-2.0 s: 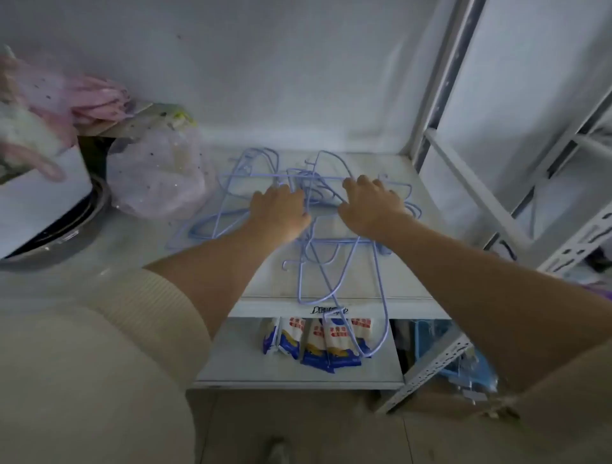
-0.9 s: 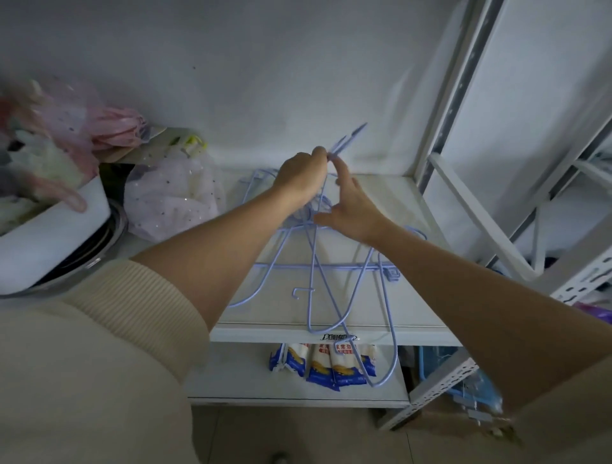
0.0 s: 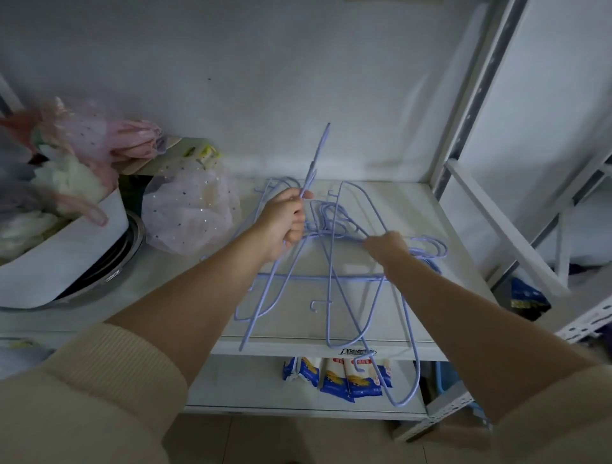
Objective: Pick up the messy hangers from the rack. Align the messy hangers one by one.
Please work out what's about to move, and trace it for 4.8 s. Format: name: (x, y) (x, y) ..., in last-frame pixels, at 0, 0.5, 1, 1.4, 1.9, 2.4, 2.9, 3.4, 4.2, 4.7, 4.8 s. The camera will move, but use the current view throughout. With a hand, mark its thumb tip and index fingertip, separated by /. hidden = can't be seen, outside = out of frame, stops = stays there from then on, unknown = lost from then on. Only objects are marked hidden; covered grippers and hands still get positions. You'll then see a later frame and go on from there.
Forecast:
bunch of blue hangers: (292, 230) (298, 232) (315, 219) (303, 216) (234, 223) (218, 233) (241, 228) (270, 236) (284, 239) (288, 238) (290, 238)
blue wire hanger: (356, 260) (374, 252) (369, 214) (314, 223) hidden hidden hidden hidden hidden hidden hidden
blue wire hanger: hidden hidden hidden hidden (270, 245) (269, 241) (297, 234) (301, 235) (295, 223) (299, 223) (303, 222)
blue wire hanger: (375, 316) (375, 316) (375, 316) (375, 316) (375, 316) hidden hidden hidden hidden (346, 241) (349, 240)
left hand: (295, 206)/(310, 201) (303, 204)/(318, 198) (325, 175)/(329, 173) (308, 168)/(315, 169) (242, 175)/(250, 178) (227, 188)/(235, 191) (248, 183)/(256, 185) (278, 189)/(288, 192) (291, 200)/(296, 202) (297, 194)/(305, 195) (298, 195)/(307, 197)
right hand: (364, 244)/(373, 245) (397, 242)/(391, 241) (355, 199)/(348, 179) (308, 192)/(297, 176) (295, 212)/(293, 215) (299, 246)/(295, 244) (324, 222)/(311, 216) (319, 219)/(309, 213) (295, 207)/(297, 217) (329, 213)/(328, 222) (334, 204)/(328, 217)

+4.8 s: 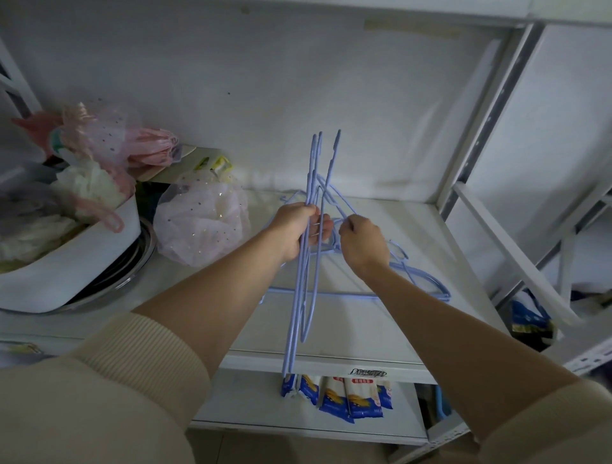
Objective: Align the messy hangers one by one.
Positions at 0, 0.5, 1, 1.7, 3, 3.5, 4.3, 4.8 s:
bunch of blue hangers: (306, 254) (308, 255) (302, 249) (302, 237) (287, 228) (290, 232) (292, 232) (302, 242)
blue wire hanger: (320, 239) (321, 255) (324, 280) (312, 283) (308, 279) (303, 282) hidden hidden
blue wire hanger: (361, 258) (389, 255) (392, 246) (396, 233) (406, 213) (421, 248) (391, 264) (370, 262)
left hand: (316, 212)/(325, 214) (329, 217)/(332, 218) (327, 206)/(331, 208) (324, 196)/(331, 198) (304, 180)/(305, 179) (307, 187)/(311, 187) (305, 191)/(309, 191) (312, 200)/(316, 204)
right hand: (351, 222)/(344, 235) (368, 177)/(360, 190) (369, 171)/(357, 174) (383, 179)/(369, 182) (426, 156)/(409, 153) (449, 209)/(457, 197) (409, 275)/(403, 241) (368, 267)/(374, 243)

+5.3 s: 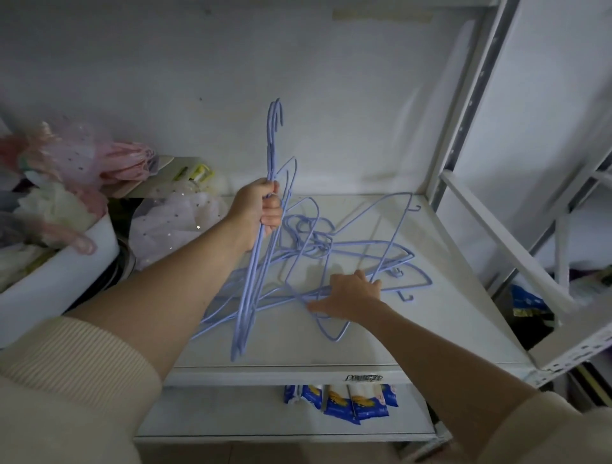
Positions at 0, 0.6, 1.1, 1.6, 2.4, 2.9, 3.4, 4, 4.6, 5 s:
bunch of blue hangers: (262, 239) (251, 251) (267, 242) (255, 251) (234, 248) (255, 249) (265, 245) (274, 229) (263, 246) (267, 250)
blue wire hanger: hidden (281, 285) (296, 271) (301, 287) (305, 288) (307, 293) (306, 296) (301, 297) (303, 294) (308, 292)
blue wire hanger: (359, 260) (376, 252) (388, 248) (411, 250) (422, 238) (377, 219) (355, 205) (286, 218) hidden hidden
left hand: (274, 190)/(274, 191) (260, 203)/(265, 201) (281, 195)/(280, 199) (268, 197)/(270, 204) (246, 194)/(247, 200) (261, 199)/(264, 202) (277, 194)/(278, 198) (272, 176)/(286, 175) (264, 199)/(273, 202) (273, 202)/(282, 206)
right hand: (308, 307)/(334, 292) (352, 281)/(382, 286) (395, 271)/(394, 279) (420, 269)/(415, 269) (404, 250)/(400, 254) (380, 237)/(376, 222) (364, 205)/(357, 210) (284, 241)/(264, 223) (362, 263)/(360, 267) (382, 293)/(375, 289)

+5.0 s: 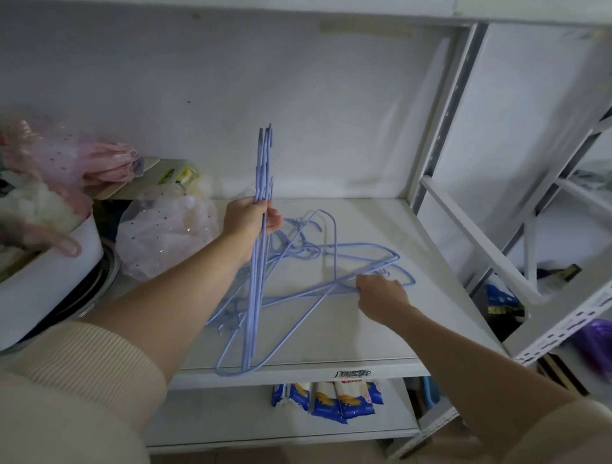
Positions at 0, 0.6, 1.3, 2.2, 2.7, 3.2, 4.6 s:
bunch of blue hangers: (258, 251) (281, 256) (227, 240) (245, 255) (258, 255) (268, 255) (300, 259)
blue wire hanger: (298, 292) (295, 276) hidden hidden hidden hidden hidden
blue wire hanger: hidden hidden hidden (376, 294) (379, 295) (405, 261) (373, 254)
left hand: (264, 204)/(273, 208) (299, 210)/(301, 209) (241, 189)/(248, 190) (259, 204)/(266, 204) (269, 203)/(274, 203) (283, 203)/(289, 206) (340, 211)/(336, 210)
right hand: (368, 292)/(362, 288) (335, 197)/(323, 193) (320, 231)/(323, 224) (392, 277)/(396, 269) (352, 276)/(353, 262) (378, 245)/(379, 247) (359, 218)/(349, 211)

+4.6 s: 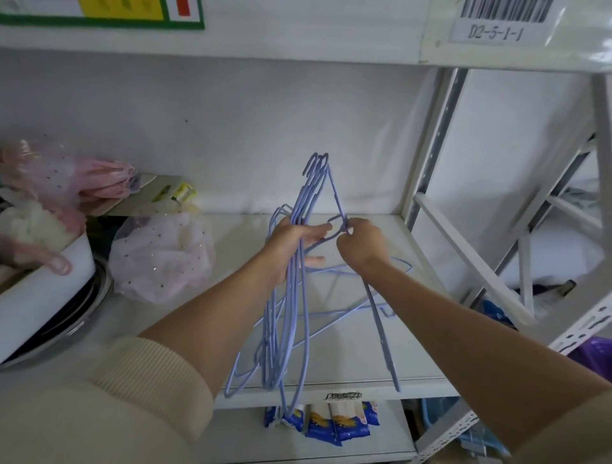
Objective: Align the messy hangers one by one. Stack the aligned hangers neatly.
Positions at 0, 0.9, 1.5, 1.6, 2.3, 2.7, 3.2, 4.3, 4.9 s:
bunch of blue hangers: (291, 277) (272, 272) (292, 262) (294, 250) (294, 256) (273, 258) (247, 263) (269, 260) (245, 264)
blue wire hanger: (363, 273) (376, 258) (377, 249) (374, 243) (311, 251) hidden hidden hidden hidden
blue wire hanger: (263, 311) (257, 314) (270, 318) (270, 316) (271, 320) (288, 316) (286, 308) (305, 267) hidden
left hand: (330, 230)/(327, 229) (280, 233)/(297, 220) (295, 217)/(296, 216) (297, 207)/(295, 206) (304, 204)/(312, 200) (288, 207)/(281, 212) (258, 214)/(255, 210) (281, 212)/(276, 215) (254, 218)/(250, 216)
right hand: (349, 237)/(340, 230) (354, 254)/(345, 237) (371, 208)/(360, 196) (368, 203)/(355, 190) (311, 213)/(291, 202) (289, 217)/(285, 211) (326, 285)/(330, 286) (294, 217)/(288, 221) (305, 232)/(299, 226)

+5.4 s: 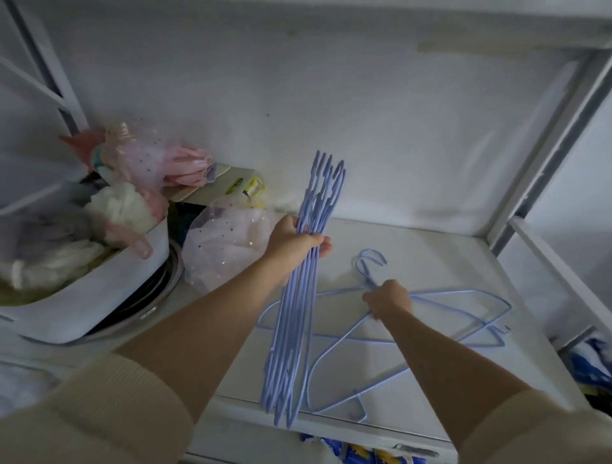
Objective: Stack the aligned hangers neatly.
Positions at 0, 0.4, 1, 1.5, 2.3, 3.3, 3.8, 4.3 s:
bunch of blue hangers: (302, 287) (300, 290) (356, 285) (288, 280) (294, 294) (349, 286) (349, 292) (357, 298)
blue wire hanger: (397, 335) (406, 322) (375, 289) hidden hidden hidden hidden hidden
blue wire hanger: (375, 314) (375, 314) (375, 314) (375, 314) (386, 331) (365, 286) hidden hidden
left hand: (320, 238)/(315, 231) (316, 240)/(314, 236) (374, 224)/(371, 227) (313, 224)/(303, 223) (314, 242)/(304, 234) (363, 225)/(351, 220) (378, 249)/(370, 233) (404, 262)/(400, 255)
right hand: (369, 299)/(373, 299) (386, 281)/(398, 273) (382, 230)/(363, 205) (362, 253)/(353, 250) (372, 311)/(371, 305) (367, 229)/(347, 209) (374, 201)/(371, 211) (402, 174)/(381, 177)

